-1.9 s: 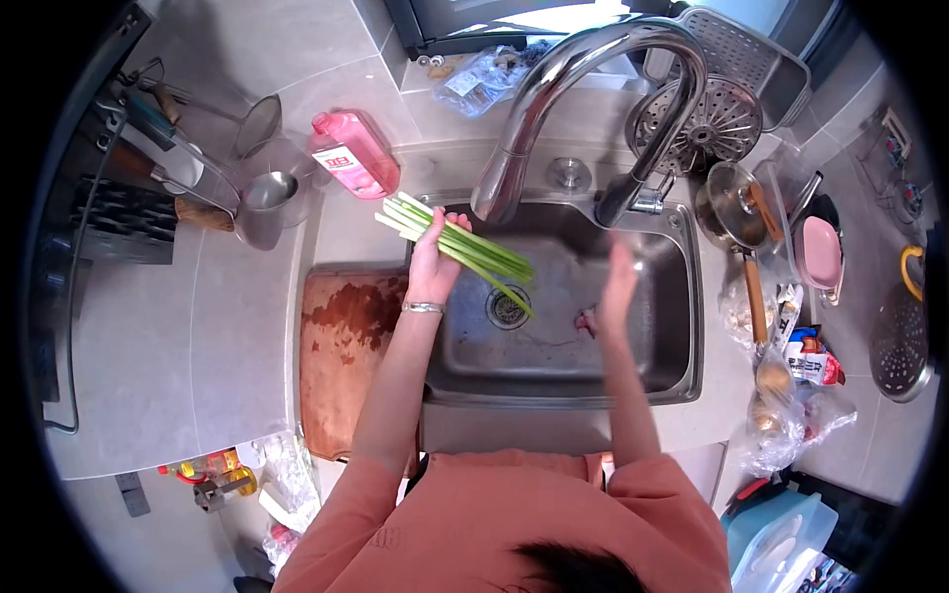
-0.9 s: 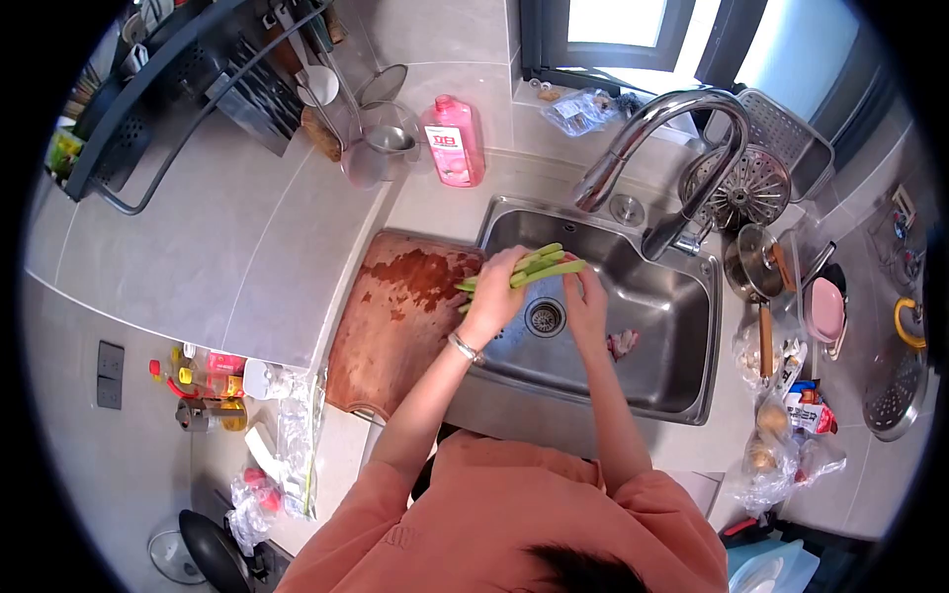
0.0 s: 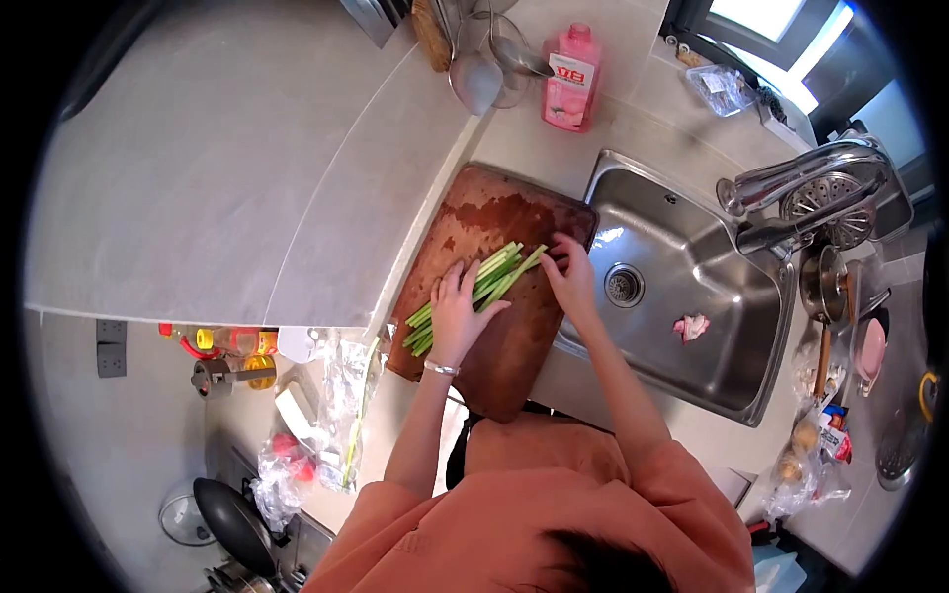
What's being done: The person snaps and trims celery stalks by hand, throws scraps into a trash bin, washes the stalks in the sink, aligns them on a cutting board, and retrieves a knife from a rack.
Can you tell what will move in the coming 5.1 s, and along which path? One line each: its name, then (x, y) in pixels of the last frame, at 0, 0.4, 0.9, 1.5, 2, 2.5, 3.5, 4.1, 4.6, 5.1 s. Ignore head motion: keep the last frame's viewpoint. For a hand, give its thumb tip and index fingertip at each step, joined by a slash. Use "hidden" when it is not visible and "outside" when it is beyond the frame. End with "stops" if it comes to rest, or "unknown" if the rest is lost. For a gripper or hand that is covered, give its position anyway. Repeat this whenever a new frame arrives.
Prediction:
left hand: (505, 305)/(476, 262) (499, 299)/(487, 263) (496, 298)/(495, 292) (505, 288)/(501, 273) (488, 281)/(486, 260) (484, 266)/(484, 256) (482, 264)/(482, 259) (486, 258)/(484, 255) (427, 283)/(427, 279) (428, 310)/(425, 303)
right hand: (546, 254)/(552, 244) (551, 269)/(553, 260) (542, 263)/(538, 258) (539, 269)/(536, 260) (529, 260)/(529, 253) (522, 260)/(525, 252) (528, 244)/(529, 242) (523, 248)/(525, 245) (497, 263)/(501, 251) (494, 259)/(502, 245)

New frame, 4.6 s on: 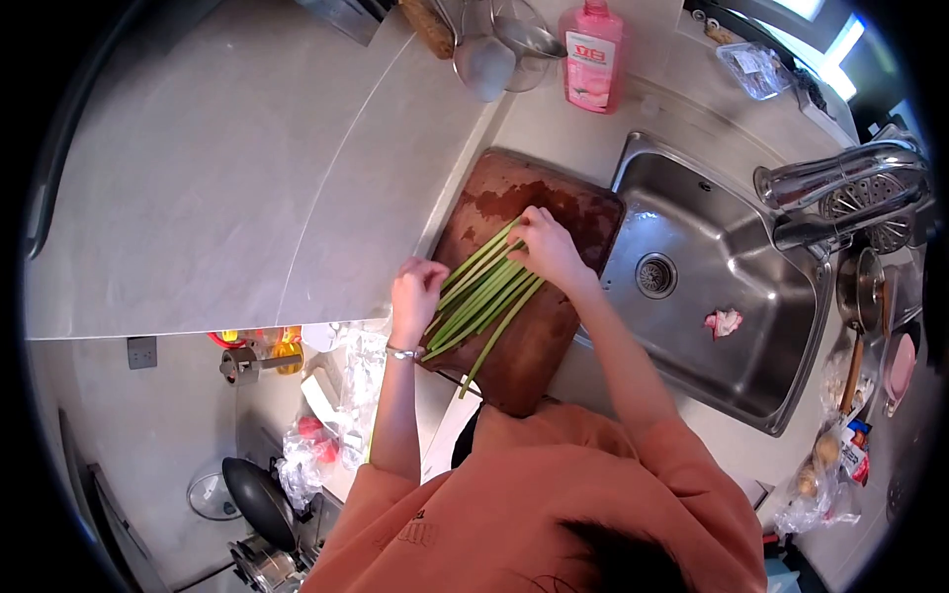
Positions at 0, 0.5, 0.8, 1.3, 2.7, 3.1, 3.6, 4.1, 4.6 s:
left hand: (442, 277)/(443, 273) (445, 303)/(442, 297) (443, 304)/(443, 299) (442, 301)/(440, 297) (447, 299)/(441, 291) (514, 306)/(482, 249) (508, 307)/(491, 267) (517, 299)/(492, 265) (525, 291)/(500, 253)
right hand: (515, 256)/(519, 244) (512, 252)/(520, 238) (513, 244)/(523, 234) (522, 239)/(521, 236) (527, 235)/(530, 230) (530, 317)/(543, 317) (523, 289)/(530, 288) (526, 214)/(511, 194) (518, 219)/(501, 202)

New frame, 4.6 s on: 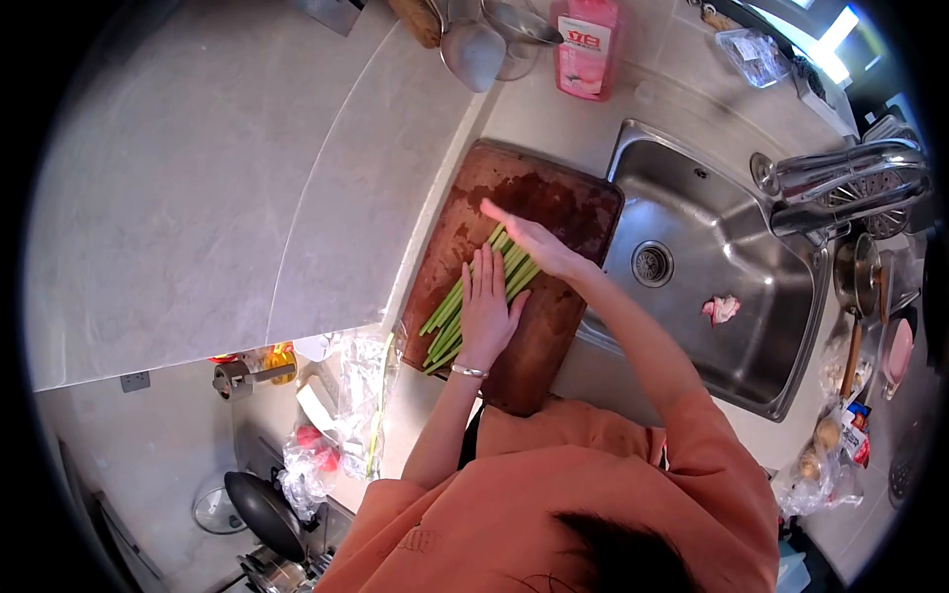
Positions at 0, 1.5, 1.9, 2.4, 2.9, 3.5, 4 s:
left hand: (524, 289)/(496, 251) (475, 262)/(469, 260) (521, 296)/(480, 254) (526, 289)/(486, 253) (522, 287)/(487, 253) (524, 291)/(489, 262) (524, 293)/(489, 264)
right hand: (514, 215)/(494, 197) (512, 222)/(502, 213) (534, 188)/(500, 183) (513, 207)/(485, 192) (500, 202)/(479, 194) outside outside

